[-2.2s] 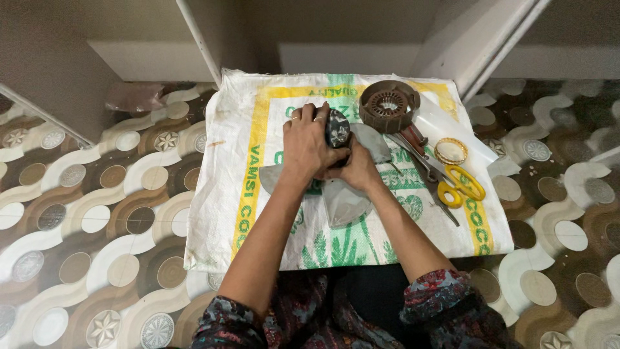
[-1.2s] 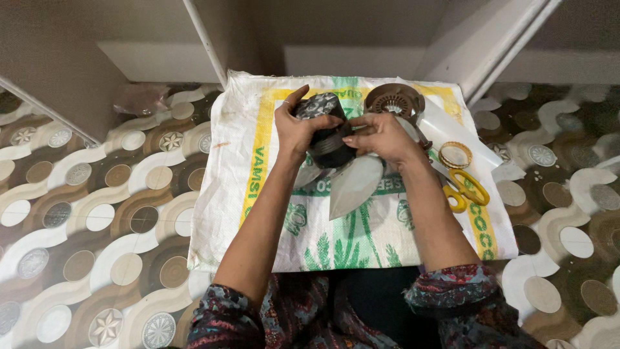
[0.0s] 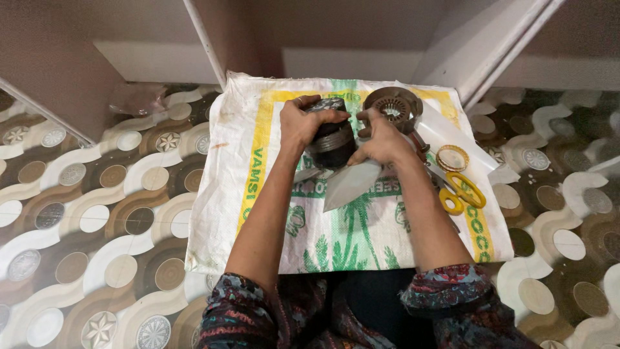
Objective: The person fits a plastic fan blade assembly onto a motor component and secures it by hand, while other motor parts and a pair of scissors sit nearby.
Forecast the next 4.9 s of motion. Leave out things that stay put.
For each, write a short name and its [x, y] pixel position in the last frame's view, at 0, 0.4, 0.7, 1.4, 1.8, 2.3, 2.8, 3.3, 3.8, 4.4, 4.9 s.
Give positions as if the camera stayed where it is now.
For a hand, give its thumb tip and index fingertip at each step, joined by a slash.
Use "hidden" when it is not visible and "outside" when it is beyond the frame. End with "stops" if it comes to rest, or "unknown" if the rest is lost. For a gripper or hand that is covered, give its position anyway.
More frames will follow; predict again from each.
black motor with grey fan blades: [333, 151] [335, 153] [334, 153] [333, 151] [333, 152] [334, 152] [335, 152] [339, 162] [343, 171] [340, 166] [337, 164]
left hand: [339, 117]/[316, 100] [343, 119]/[316, 102] [343, 115]/[313, 103] [348, 110]/[331, 103] [346, 111]/[335, 96] [349, 111]/[332, 103] [347, 104]/[323, 108] [351, 133]/[342, 105] [343, 143]/[351, 107] [355, 175]/[322, 123] [349, 184]/[334, 149]
right hand: [353, 164]/[359, 118] [352, 165]/[361, 117] [351, 163]/[361, 119] [349, 162]/[367, 114] [356, 161]/[364, 114] [356, 162]/[365, 119] [352, 161]/[363, 119] [331, 158]/[343, 104] [338, 186]/[355, 118] [343, 181]/[338, 121] [335, 186]/[323, 126]

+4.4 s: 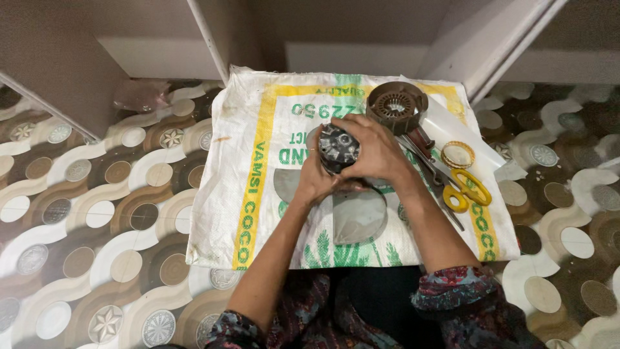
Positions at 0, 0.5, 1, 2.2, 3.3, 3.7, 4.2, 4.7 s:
left hand: [354, 175]/[320, 121] [348, 183]/[333, 147] [346, 186]/[335, 148] [344, 188]/[337, 148] [342, 183]/[323, 124] [340, 182]/[326, 139] [339, 184]/[325, 134] [340, 185]/[327, 131]
right hand: [342, 181]/[336, 119] [334, 186]/[321, 124] [334, 177]/[326, 124] [335, 176]/[332, 123] [336, 186]/[329, 115] [332, 176]/[320, 121] [330, 176]/[324, 120] [322, 168]/[334, 114]

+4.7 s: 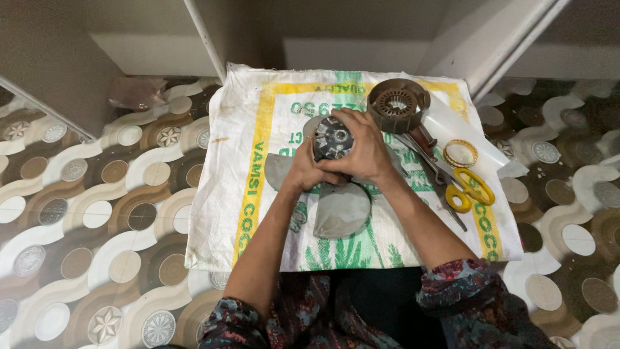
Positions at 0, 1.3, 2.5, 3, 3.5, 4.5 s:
left hand: [342, 182]/[330, 127] [342, 181]/[326, 130] [341, 121]/[346, 109] [322, 111]/[340, 112] [313, 199]/[327, 125] [344, 178]/[329, 136]
right hand: [324, 165]/[337, 110] [330, 172]/[327, 117] [341, 156]/[348, 152] [338, 151]/[347, 134] [317, 177]/[329, 115] [315, 158]/[323, 113]

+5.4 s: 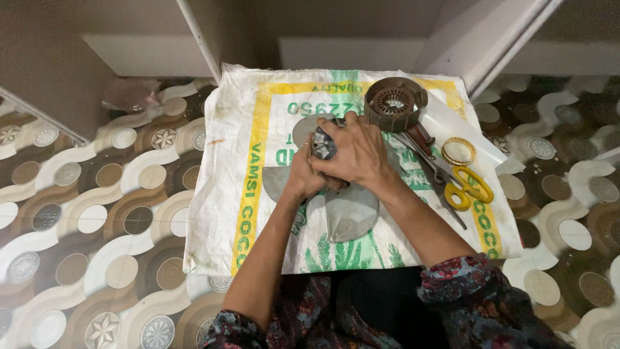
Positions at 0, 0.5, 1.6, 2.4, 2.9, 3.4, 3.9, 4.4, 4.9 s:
black motor with grey fan blades: [327, 160] [328, 164] [328, 162] [332, 159] [333, 156] [351, 124] [338, 126] [348, 125] [348, 126]
left hand: [340, 183]/[326, 137] [345, 185]/[315, 124] [336, 186]/[325, 133] [338, 183]/[326, 140] [343, 182]/[319, 131] [339, 146]/[341, 93] [337, 147]/[333, 89] [338, 165]/[337, 97] [345, 165]/[333, 100]
right hand: [313, 162]/[320, 118] [316, 184]/[313, 118] [315, 169]/[314, 126] [337, 171]/[320, 121] [326, 162]/[337, 106] [355, 149]/[385, 92] [352, 148]/[363, 91] [354, 151]/[362, 100] [362, 153]/[363, 104]

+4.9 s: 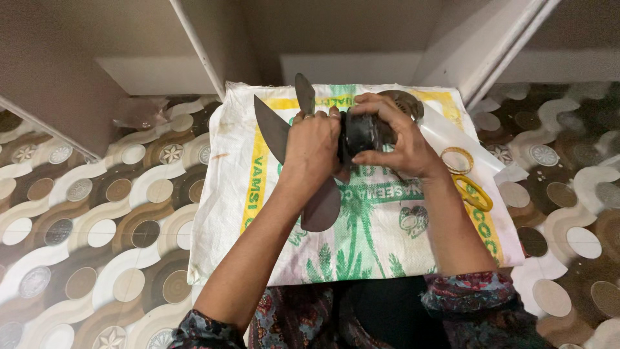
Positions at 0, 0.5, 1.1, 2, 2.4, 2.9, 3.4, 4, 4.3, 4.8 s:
left hand: [342, 177]/[329, 115] [344, 174]/[341, 116] [336, 160]/[334, 128] [333, 140]/[336, 128] [332, 141]/[335, 127] [330, 142]/[334, 127] [334, 138]/[337, 130] [330, 148]/[334, 134] [348, 176]/[350, 114] [355, 174]/[336, 107]
right hand: [357, 165]/[356, 117] [369, 149]/[362, 113] [368, 142]/[361, 114] [374, 143]/[373, 116] [371, 146]/[369, 109] [375, 141]/[367, 115] [372, 144]/[369, 116] [369, 146]/[370, 116] [359, 146]/[367, 112] [358, 176]/[350, 118]

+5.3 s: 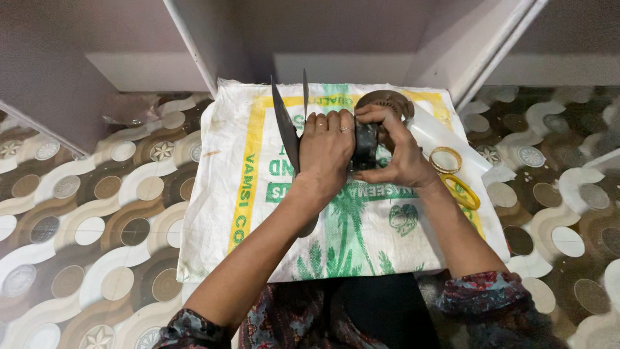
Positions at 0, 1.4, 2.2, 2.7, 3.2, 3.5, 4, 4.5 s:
right hand: [356, 179]/[358, 120] [358, 156]/[352, 121] [359, 151]/[353, 119] [359, 158]/[357, 115] [362, 153]/[358, 118] [363, 158]/[356, 119] [366, 156]/[358, 118] [356, 185]/[361, 112]

